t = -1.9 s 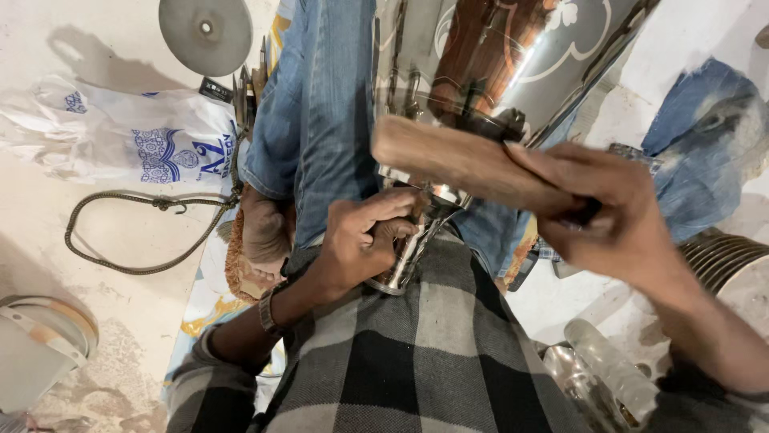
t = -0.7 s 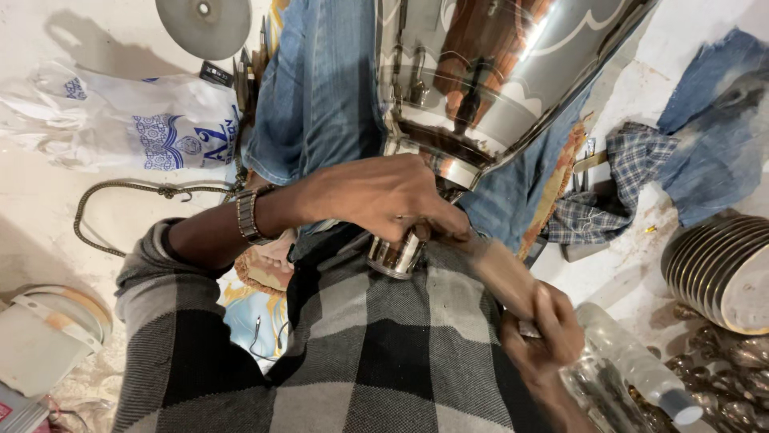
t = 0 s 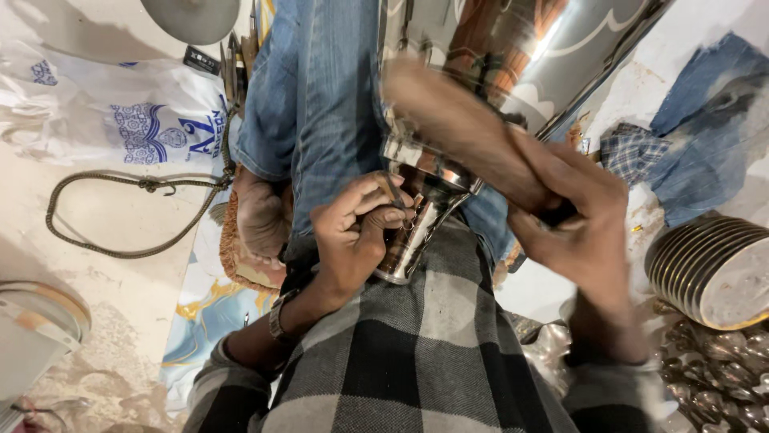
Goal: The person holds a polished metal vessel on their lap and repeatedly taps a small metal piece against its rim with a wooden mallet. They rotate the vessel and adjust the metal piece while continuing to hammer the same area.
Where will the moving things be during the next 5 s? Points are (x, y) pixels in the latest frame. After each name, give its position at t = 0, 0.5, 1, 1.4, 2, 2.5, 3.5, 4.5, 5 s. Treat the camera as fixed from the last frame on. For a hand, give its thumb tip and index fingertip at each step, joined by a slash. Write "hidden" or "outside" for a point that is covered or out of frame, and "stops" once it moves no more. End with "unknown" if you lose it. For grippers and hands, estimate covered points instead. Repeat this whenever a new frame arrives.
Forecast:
wooden mallet stick: (475, 138) (480, 118) (478, 128) (466, 116) (475, 135) (503, 191) (521, 284) (467, 147) (479, 151)
small metal chisel: (395, 196) (393, 194) (397, 203) (400, 205) (409, 208) (426, 222) (458, 249) (383, 213) (389, 211)
polished metal vessel: (493, 66) (482, 52) (482, 60) (490, 53) (487, 70) (480, 94) (477, 102) (478, 80) (477, 78)
left hand: (391, 197)/(394, 174) (392, 198)/(396, 175) (398, 205)/(393, 184) (396, 207)/(394, 188) (399, 210)/(407, 182) (406, 224)/(425, 208) (412, 235)/(475, 234) (388, 216)/(383, 195) (389, 213)/(386, 200)
right hand: (518, 203)/(524, 140) (546, 168)/(497, 96) (543, 171)/(498, 112) (548, 177)/(508, 123) (551, 179)/(526, 118) (557, 219)/(535, 180) (511, 307)/(531, 288) (517, 179)/(504, 157) (556, 178)/(490, 147)

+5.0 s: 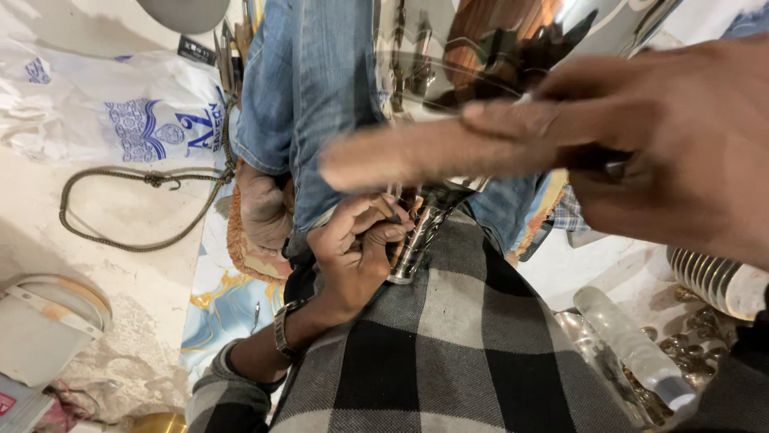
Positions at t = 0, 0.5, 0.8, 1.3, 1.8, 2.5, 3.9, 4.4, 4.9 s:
wooden mallet stick: (481, 147) (617, 106) (520, 222) (529, 302) (523, 269) (486, 168) (542, 239) (522, 301) (512, 316)
small metal chisel: (388, 209) (404, 217) (473, 234) (468, 261) (465, 239) (417, 221) (467, 232) (464, 260) (452, 280)
polished metal vessel: (481, 63) (475, 77) (479, 92) (471, 93) (474, 95) (482, 81) (474, 95) stops
left hand: (389, 211)/(385, 198) (429, 214)/(439, 190) (420, 222)/(481, 216) (429, 230)/(485, 244) (420, 227)/(482, 220) (410, 215)/(419, 202) (416, 248)/(469, 221) (427, 235)/(480, 242) (415, 257)/(467, 267)
right hand: (567, 176)/(492, 144) (544, 194)/(558, 172) (506, 257)/(543, 215) (500, 288)/(526, 281) (511, 289)/(530, 287) (524, 232)/(541, 179) (515, 290)/(522, 269) (503, 294)/(522, 280) (501, 296)/(530, 294)

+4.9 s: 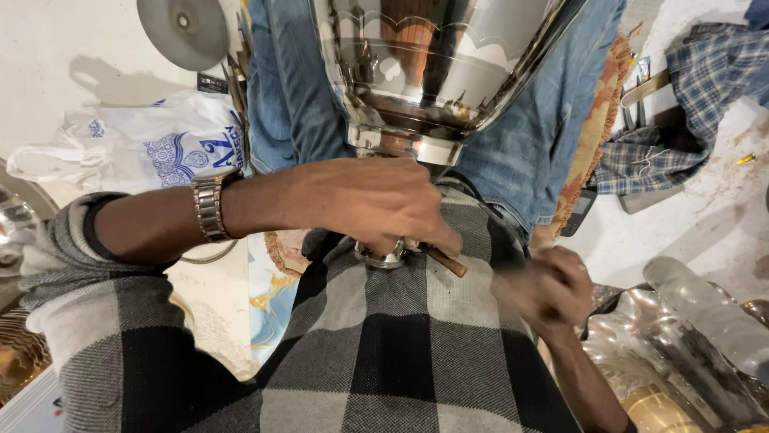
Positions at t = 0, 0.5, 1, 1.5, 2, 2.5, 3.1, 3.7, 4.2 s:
wooden mallet stick: (531, 292) (516, 264) (494, 159) (433, 165) (460, 146) (551, 147) (538, 219) (427, 123) (471, 139)
small metal chisel: (442, 259) (438, 259) (374, 206) (380, 216) (395, 209) (422, 199) (391, 195) (366, 181) (360, 189)
polished metal vessel: (427, 63) (427, 64) (421, 65) (426, 62) (427, 53) (428, 63) (425, 58) (415, 26) (401, 14)
left hand: (404, 239)/(455, 243) (407, 237)/(456, 247) (374, 211)/(364, 189) (379, 211)/(369, 205) (373, 218)/(385, 202) (387, 224)/(411, 185) (385, 185)/(418, 171) (356, 189)/(365, 163) (355, 193)/(370, 181)
right hand: (520, 273)/(545, 266) (514, 280)/(545, 266) (499, 201)/(526, 151) (494, 182)/(461, 149) (543, 196)/(512, 160) (575, 205)/(556, 198) (522, 246)/(539, 220) (495, 176)/(473, 115) (577, 173)/(534, 136)

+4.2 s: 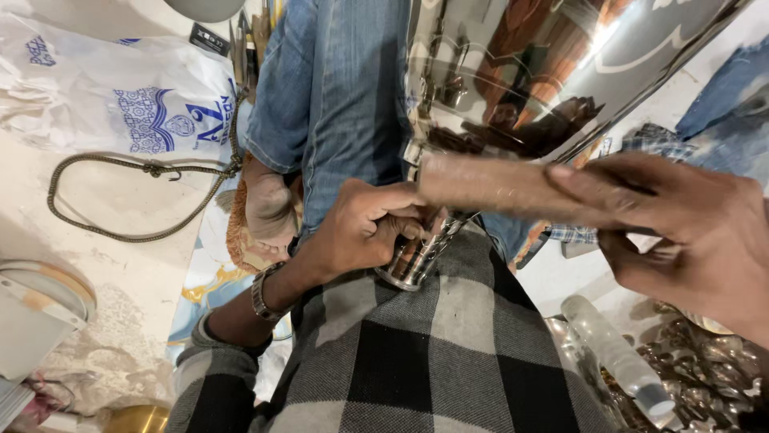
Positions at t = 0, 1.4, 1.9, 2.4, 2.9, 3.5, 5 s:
wooden mallet stick: (529, 192) (483, 163) (508, 128) (534, 204) (521, 253) (567, 237) (454, 203)
small metal chisel: (423, 216) (402, 211) (422, 220) (433, 227) (430, 220) (427, 212) hidden
polished metal vessel: (517, 75) (515, 72) (512, 78) (516, 91) (514, 95) (519, 94) (506, 95)
left hand: (413, 219)/(439, 213) (405, 215)/(407, 195) (414, 218)/(423, 201) (413, 226)/(443, 204) (420, 248)/(456, 228) (418, 224)/(441, 201) (395, 259)/(397, 248)
right hand: (618, 244)/(595, 208) (564, 202)/(514, 142) (566, 200)/(510, 140) (590, 230)/(572, 195) (564, 283)/(574, 256) (522, 271)/(539, 247) (522, 253)/(459, 187)

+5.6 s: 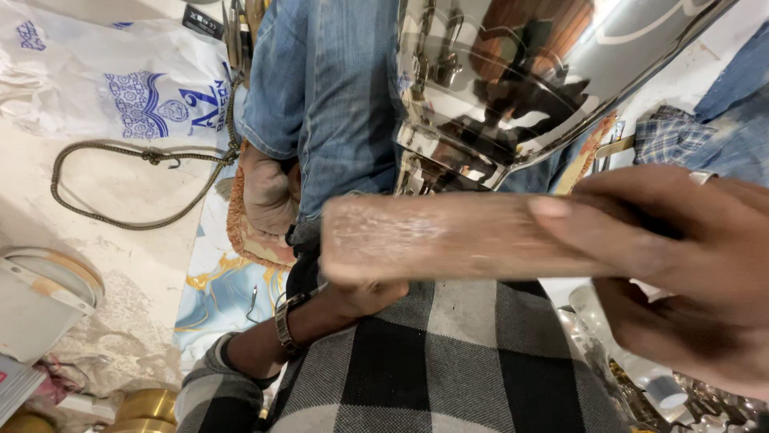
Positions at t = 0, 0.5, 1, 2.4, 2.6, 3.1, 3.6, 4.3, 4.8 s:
wooden mallet stick: (487, 237) (517, 174) (547, 162) (594, 232) (583, 200) (542, 194) (602, 284) (580, 128) (550, 108)
small metal chisel: hidden (382, 193) (426, 206) (412, 170) (425, 179) (472, 201) (463, 213) (433, 175) (414, 158)
polished metal vessel: (511, 75) (511, 66) (511, 70) (506, 57) (505, 52) (518, 42) (515, 42) (517, 26) outside
left hand: (401, 263)/(396, 247) (388, 213)/(389, 188) (404, 209)/(431, 189) (411, 184)/(428, 157) (421, 183)/(435, 155) (422, 188)/(483, 191) (416, 194)/(480, 207) (412, 184)/(443, 149) (395, 176)/(417, 142)
right hand: (585, 291)/(515, 241) (558, 233)/(550, 161) (549, 242)/(571, 171) (547, 271)/(584, 237) (520, 248)/(540, 222) (514, 244)/(558, 192) (575, 259)/(608, 253) (619, 198)/(595, 150) (640, 136)/(584, 82)

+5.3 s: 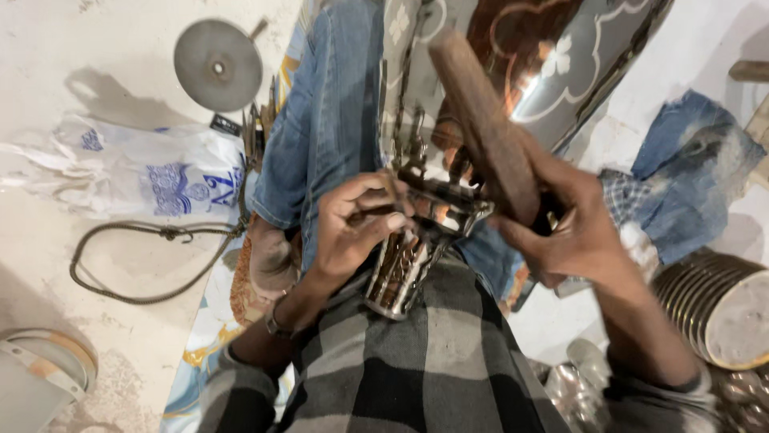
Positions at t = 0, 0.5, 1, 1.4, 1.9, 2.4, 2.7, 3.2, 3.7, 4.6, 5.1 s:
wooden mallet stick: (490, 135) (485, 202) (520, 212) (540, 258) (543, 299) (502, 316) (506, 279) (524, 229) (487, 190) (441, 160) (485, 206)
small metal chisel: (395, 195) (427, 223) (435, 228) (439, 235) (439, 251) (425, 274) (431, 251) (423, 226) (404, 220) (398, 220) (406, 237)
polished metal vessel: (499, 87) (481, 110) (474, 107) (473, 107) (465, 116) (462, 115) (463, 118) (467, 115) (466, 106) (467, 107) (461, 126)
left hand: (399, 215)/(400, 189) (399, 225)/(433, 204) (400, 236)/(435, 208) (402, 236)/(448, 220) (410, 250)/(448, 238) (398, 266)/(434, 273) (408, 239)/(443, 245) (391, 228)/(430, 208) (383, 230)/(407, 210) (394, 228)/(401, 210) (399, 248)/(411, 227)
right hand: (501, 225)/(504, 139) (486, 260)/(504, 195) (539, 264)/(537, 220) (538, 301)/(540, 272) (527, 328)/(539, 304) (505, 355)/(534, 318) (508, 312)/(529, 275) (539, 280)/(536, 230) (550, 226)/(535, 213) (494, 203)/(449, 145) (534, 227)/(505, 184)

